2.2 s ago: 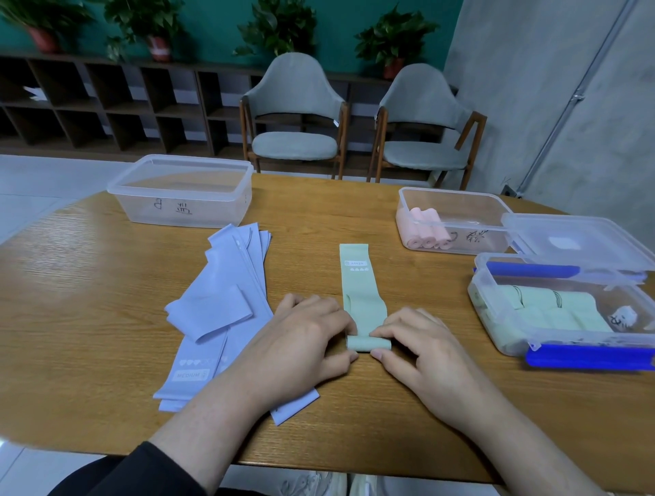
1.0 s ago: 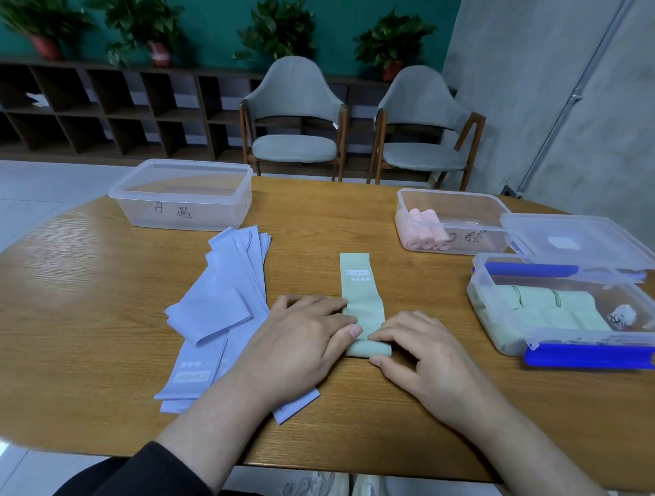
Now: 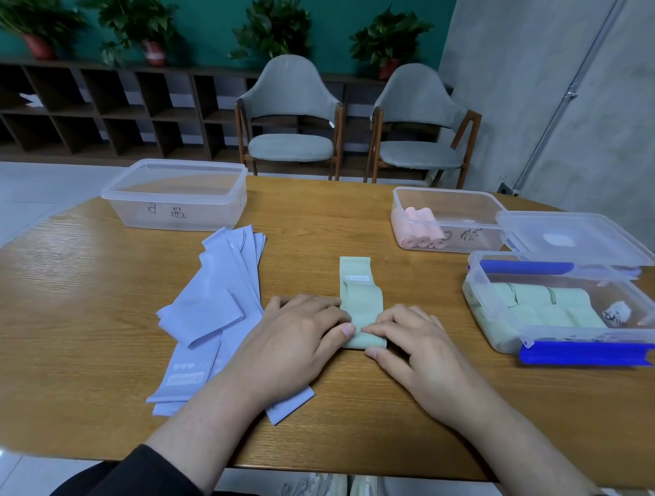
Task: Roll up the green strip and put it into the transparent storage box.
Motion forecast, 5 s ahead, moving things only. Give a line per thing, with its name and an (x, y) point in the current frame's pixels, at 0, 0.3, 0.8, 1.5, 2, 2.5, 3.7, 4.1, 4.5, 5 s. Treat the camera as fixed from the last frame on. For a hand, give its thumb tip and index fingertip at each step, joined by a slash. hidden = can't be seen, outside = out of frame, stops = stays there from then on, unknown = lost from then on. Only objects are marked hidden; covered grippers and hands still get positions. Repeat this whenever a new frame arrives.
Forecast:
green strip: (362, 313) (363, 315) (363, 320) (364, 322) (365, 325) (365, 328) (363, 333) stops
left hand: (349, 322)/(353, 321) (349, 319)/(354, 321) (356, 350)/(354, 327) (356, 348)/(354, 326) (355, 345)/(355, 325) (355, 346)/(355, 325) (355, 345)/(354, 327) (354, 348)/(353, 326) (355, 350)/(351, 327) (354, 343)/(352, 324)

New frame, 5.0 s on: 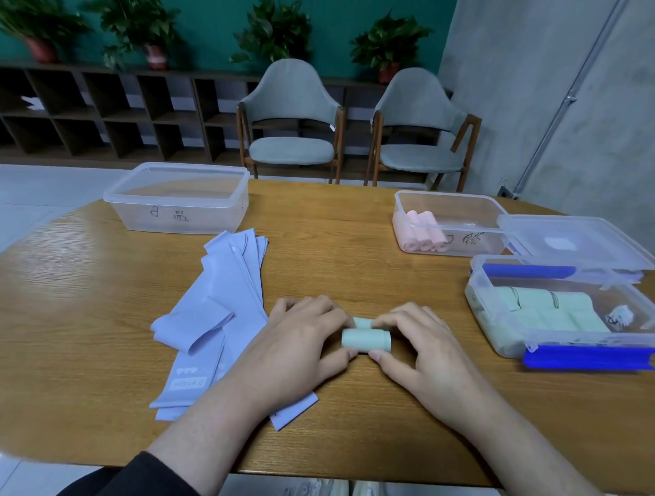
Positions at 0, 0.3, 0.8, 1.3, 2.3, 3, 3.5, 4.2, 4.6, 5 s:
green strip: (365, 339) (365, 334) (354, 322) (361, 301) (362, 308) (398, 281) (517, 279) (485, 302) (488, 305) (284, 197)
left hand: (357, 347)/(355, 328) (356, 338)/(359, 321) (355, 317)/(359, 305) (377, 307)/(389, 266) (375, 306)/(381, 304) (454, 286)/(439, 282) (485, 302)/(492, 278) (510, 328)/(485, 271) (511, 328)/(488, 272) (520, 327)/(488, 270)
right hand: (373, 352)/(368, 332) (378, 341)/(369, 325) (371, 321)/(361, 312) (388, 314)/(386, 295) (391, 318)/(390, 291) (461, 286)/(457, 264) (557, 277)/(562, 271) (511, 303)/(515, 303) (513, 300)/(524, 317) (526, 274)/(537, 306)

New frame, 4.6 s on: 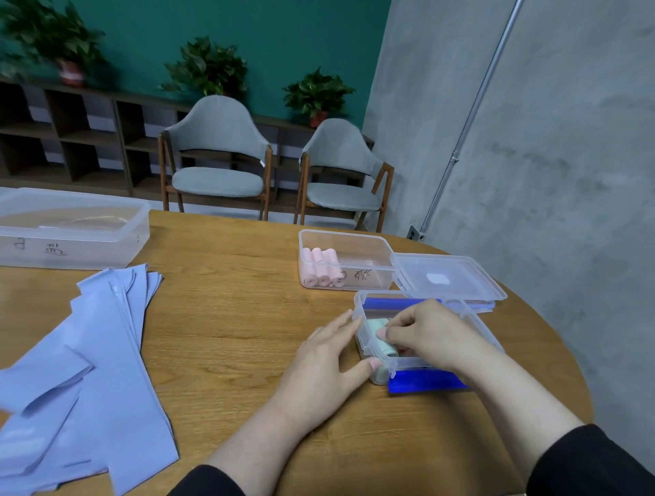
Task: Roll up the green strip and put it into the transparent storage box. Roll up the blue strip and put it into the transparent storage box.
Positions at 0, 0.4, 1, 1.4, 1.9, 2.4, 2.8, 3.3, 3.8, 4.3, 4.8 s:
green strip: (380, 335) (187, 232) stops
clear box with blue latches: (422, 346) (423, 345) (409, 339) (304, 330) (215, 290) (224, 244) stops
empty clear storage box: (70, 229) (70, 229) (70, 229) (70, 229) (70, 229) (70, 229) (70, 229) (70, 229) (71, 223) (161, 231) (361, 310)
left hand: (377, 357)/(362, 306) (378, 356)/(362, 305) (348, 340)/(343, 314) (249, 302)/(261, 321) (148, 250)/(158, 279) (173, 216)/(183, 233) (140, 198)/(152, 194) outside outside (10, 203)/(9, 234) (296, 315)/(297, 309)
right hand: (379, 331)/(389, 347) (389, 308)/(399, 336) (487, 331)/(482, 356) (371, 320)/(355, 324) (261, 299)/(265, 277) (262, 250)/(278, 235) (260, 255)/(279, 244) (124, 237)/(140, 232) (111, 215)/(103, 230) (224, 224)/(219, 253) (436, 332)/(420, 340)

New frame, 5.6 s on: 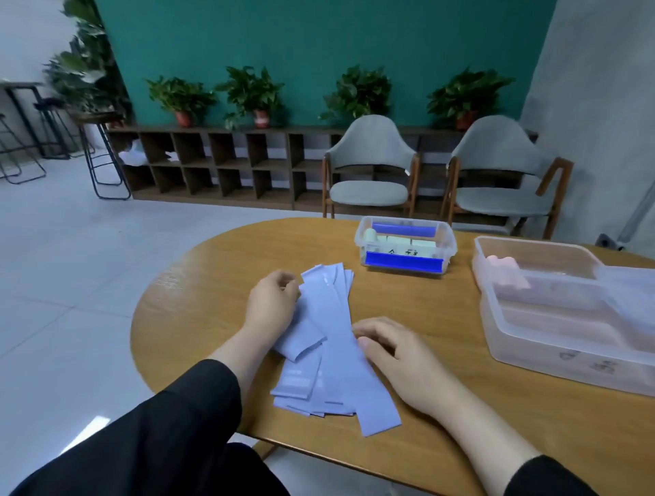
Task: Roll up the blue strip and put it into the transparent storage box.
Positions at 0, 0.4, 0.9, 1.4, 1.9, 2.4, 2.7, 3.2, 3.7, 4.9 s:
blue strip: (343, 343) (344, 346) (365, 352) (402, 276) (435, 295) (419, 347) stops
left hand: (292, 282)/(297, 282) (310, 298)/(309, 299) (370, 335)/(369, 326) (397, 227)/(403, 240) (415, 176)/(422, 188) (409, 325)/(410, 318) (421, 363)/(409, 366) (412, 413)/(410, 413) (413, 417)/(412, 405) (412, 403)/(402, 395)
right hand: (363, 342)/(350, 339) (362, 398)/(371, 397) (386, 345)/(395, 371) (406, 302)/(402, 291) (448, 293)/(445, 286) (434, 362)/(428, 337) (432, 420)/(437, 412) (433, 419)/(432, 413) (432, 419)/(433, 414) (431, 407)/(426, 404)

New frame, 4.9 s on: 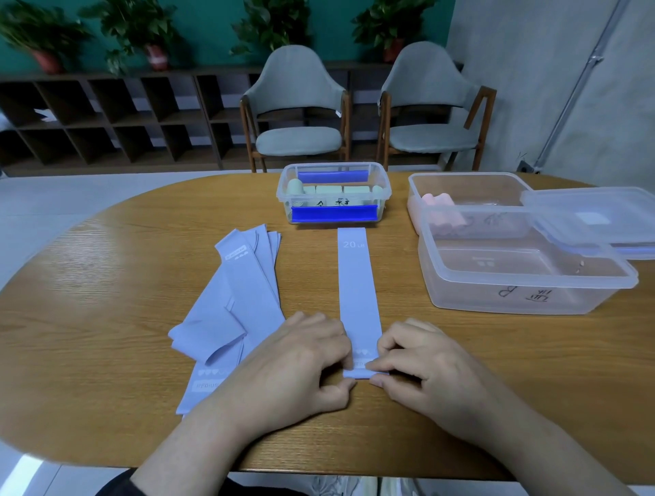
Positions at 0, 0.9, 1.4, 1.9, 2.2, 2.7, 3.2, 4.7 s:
left hand: (353, 377)/(340, 371) (355, 360)/(343, 362) (351, 363)/(343, 363) (350, 367)/(347, 355) (352, 357)/(347, 358) (352, 358)/(348, 349) (354, 359)/(349, 346) (349, 353)/(348, 346)
right hand: (373, 378)/(368, 374) (373, 361)/(370, 361) (374, 357)/(367, 360) (375, 358)/(370, 359) (376, 357)/(370, 353) stops

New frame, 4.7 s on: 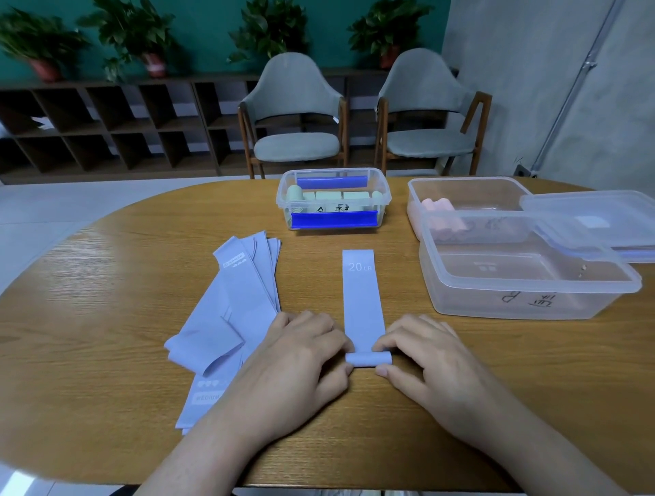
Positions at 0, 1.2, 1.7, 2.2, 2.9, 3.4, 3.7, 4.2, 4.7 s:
blue strip: (362, 314) (364, 320) (364, 323) (364, 326) (368, 329) (371, 332) (369, 335) stops
left hand: (352, 362)/(351, 355) (357, 372)/(356, 353) (358, 370)/(356, 354) (359, 371)/(355, 355) (358, 361)/(360, 352) (359, 364)/(361, 351) stops

